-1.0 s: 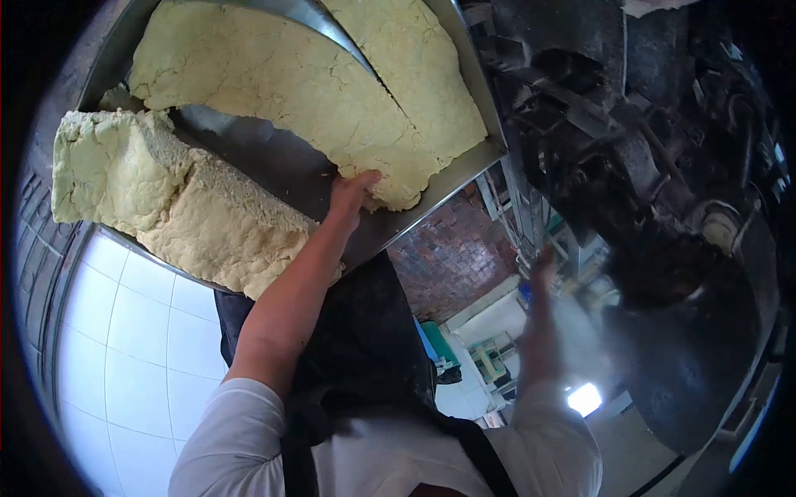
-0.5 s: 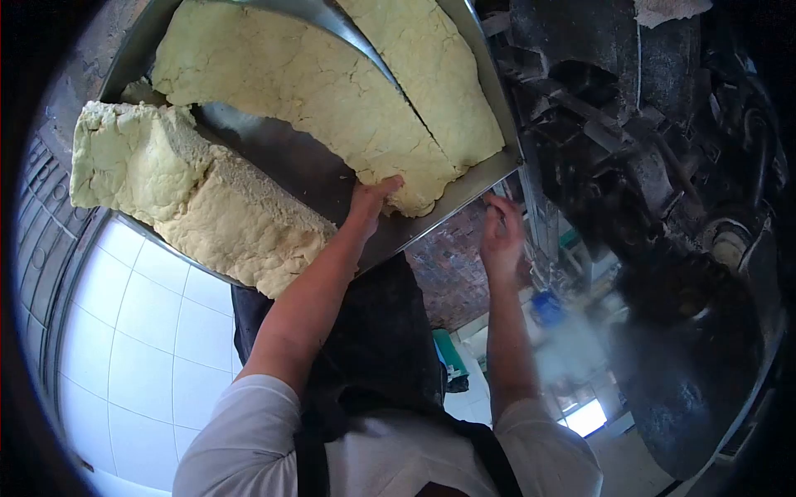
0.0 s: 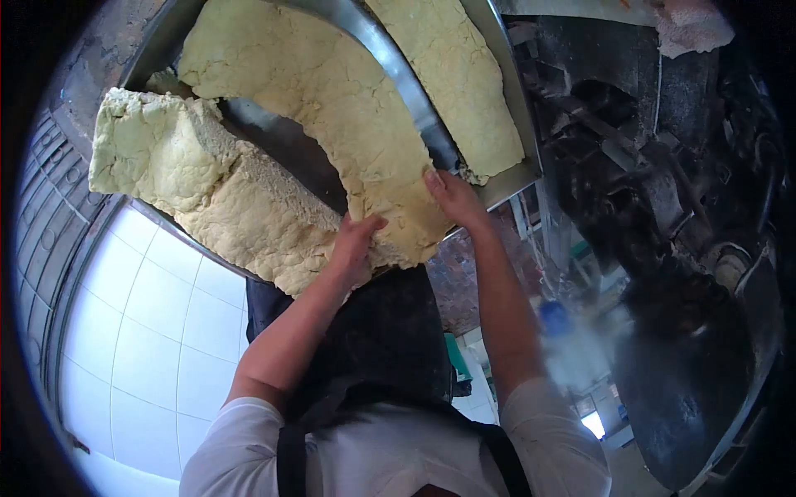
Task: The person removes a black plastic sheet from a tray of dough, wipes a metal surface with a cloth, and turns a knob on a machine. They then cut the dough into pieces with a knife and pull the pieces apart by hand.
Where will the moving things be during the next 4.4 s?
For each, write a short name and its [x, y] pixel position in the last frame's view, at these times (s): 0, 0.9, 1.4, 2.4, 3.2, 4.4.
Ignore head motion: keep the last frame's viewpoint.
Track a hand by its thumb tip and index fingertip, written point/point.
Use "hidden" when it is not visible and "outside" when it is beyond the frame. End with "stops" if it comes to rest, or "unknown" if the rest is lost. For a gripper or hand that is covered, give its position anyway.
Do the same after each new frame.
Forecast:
long flat slab of yellow dough: [336, 106] [324, 76] [385, 45] [445, 69] stops
small dough scrap: hidden hidden [345, 226] [372, 219] hidden hidden
left hand: [385, 217]/[383, 201] [249, 21]/[243, 17] outside [267, 203]/[269, 205] [430, 176]/[415, 188] [457, 436]/[459, 442]
right hand: [426, 176]/[435, 174] [383, 168]/[403, 151] [514, 220]/[525, 178] [386, 215]/[385, 205] [487, 167]/[495, 179] [544, 480]/[484, 484]

